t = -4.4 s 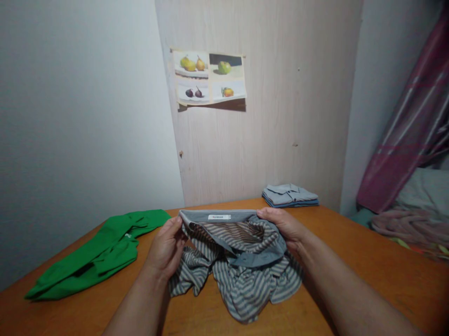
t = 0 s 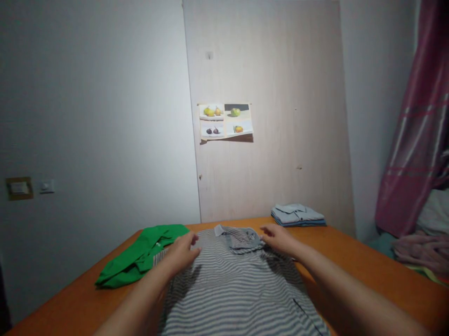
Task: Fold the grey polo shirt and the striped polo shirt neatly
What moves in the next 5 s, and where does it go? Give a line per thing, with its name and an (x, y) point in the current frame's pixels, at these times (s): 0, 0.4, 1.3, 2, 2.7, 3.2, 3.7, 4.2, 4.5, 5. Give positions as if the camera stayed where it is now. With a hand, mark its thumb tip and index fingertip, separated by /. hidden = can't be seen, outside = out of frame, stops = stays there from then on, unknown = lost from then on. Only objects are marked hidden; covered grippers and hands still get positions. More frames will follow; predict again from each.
grey and white striped polo shirt: (233, 285) (237, 289) (239, 306) (244, 309) (238, 305) (238, 307) (238, 307) (239, 309) (238, 306) (239, 305)
left hand: (198, 250)/(198, 243) (216, 300)/(212, 291) (207, 300)/(204, 307) (205, 299)/(201, 279) (231, 264)/(235, 261) (232, 266)/(236, 262) (231, 262)/(238, 263) (236, 265)/(236, 273) (235, 269)/(235, 273) (236, 269)/(240, 276)
right hand: (262, 237)/(260, 231) (262, 288)/(262, 284) (289, 264)/(285, 263) (313, 248)/(312, 246) (252, 241)/(254, 241) unknown

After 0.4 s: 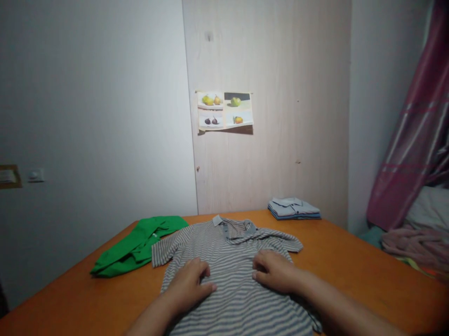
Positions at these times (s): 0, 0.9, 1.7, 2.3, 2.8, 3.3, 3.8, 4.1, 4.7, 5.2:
grey and white striped polo shirt: (233, 278) (234, 294) (239, 297) (233, 293) stops
left hand: (212, 289)/(208, 281) (203, 290)/(200, 295) (201, 288)/(198, 269) (227, 255)/(231, 252) (228, 257)/(232, 253) (227, 253)/(234, 254) (232, 256)/(232, 263) (231, 259)/(231, 264) (232, 259)/(235, 266) (230, 264)/(230, 269)
right hand: (257, 277)/(258, 273) (284, 255)/(280, 254) (307, 240)/(306, 238) (248, 233)/(251, 233) unknown

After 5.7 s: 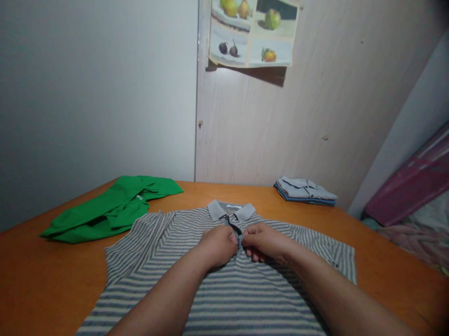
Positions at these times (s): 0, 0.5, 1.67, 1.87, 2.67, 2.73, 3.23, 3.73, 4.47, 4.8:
left hand: (231, 246)/(234, 249) (232, 245)/(236, 248) (237, 240)/(236, 239) (239, 240)/(235, 233) (244, 240)/(234, 230) (243, 239)/(232, 230) (241, 237)/(231, 231) (238, 240)/(230, 230) (225, 239)/(229, 228) (225, 234)/(231, 233)
right hand: (245, 246)/(246, 247) (245, 243)/(245, 244) (243, 245)/(242, 245) (242, 246)/(241, 245) (242, 249)/(240, 245) (241, 248)/(240, 245) (239, 249)/(240, 244) (239, 248)/(240, 242) (242, 247)/(243, 248) (244, 231)/(240, 237)

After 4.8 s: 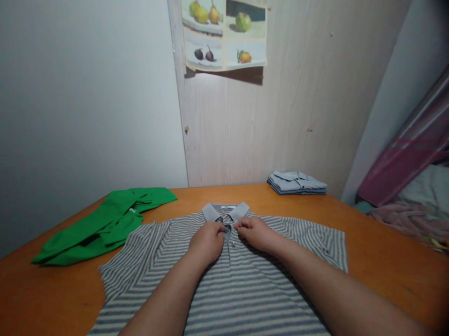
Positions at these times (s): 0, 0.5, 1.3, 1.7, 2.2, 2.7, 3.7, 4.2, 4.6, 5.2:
grey and white striped polo shirt: (228, 279) (229, 280) (229, 280) (227, 274) (226, 270) (227, 264) (227, 269) (227, 270) (227, 269) (228, 265)
right hand: (239, 231)/(235, 236) (235, 228)/(229, 221) (233, 233)/(231, 235) (231, 235)/(227, 231) (231, 234)/(227, 230) (229, 229)/(226, 229) (233, 233)/(229, 230) (232, 231)/(228, 230) (230, 231)/(230, 230) (229, 224)/(230, 228)

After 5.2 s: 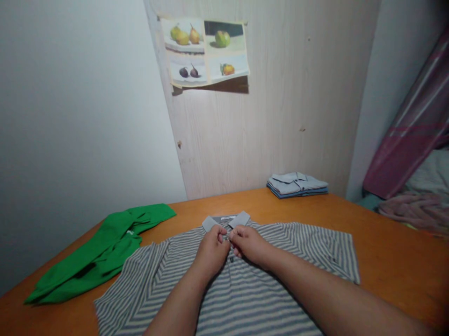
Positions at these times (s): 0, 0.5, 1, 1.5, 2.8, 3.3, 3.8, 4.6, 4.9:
grey and white striped polo shirt: (231, 285) (231, 286) (233, 288) (236, 313) (236, 289) (239, 290) (235, 285) stops
left hand: (225, 243)/(227, 236) (217, 239)/(220, 232) (221, 237)/(221, 232) (217, 261)/(211, 249) (224, 241)/(228, 240) (226, 240)/(227, 240) (224, 235)/(225, 236) stops
right hand: (229, 238)/(230, 242) (232, 239)/(228, 235) (235, 234)/(231, 233) (239, 247)/(235, 247) (237, 238)/(233, 239) (236, 237)/(232, 237) (238, 235)/(233, 234) (235, 231)/(231, 230) (233, 231)/(235, 234)

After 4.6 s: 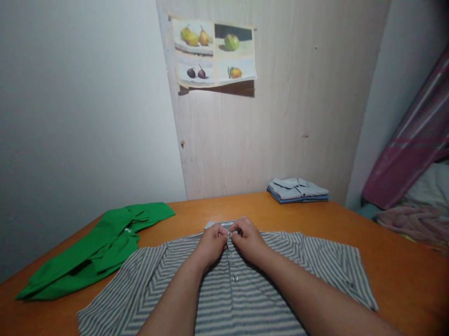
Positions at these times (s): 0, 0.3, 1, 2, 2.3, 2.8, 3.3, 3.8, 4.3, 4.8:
left hand: (226, 239)/(226, 237) (225, 240)/(226, 238) (224, 242)/(226, 238) (230, 236)/(224, 236) (226, 239)/(220, 232) stops
right hand: (235, 234)/(231, 233) (233, 234)/(234, 237) (233, 237)/(231, 241) (233, 238)/(231, 242) (233, 242)/(230, 244) (233, 243)/(230, 243) stops

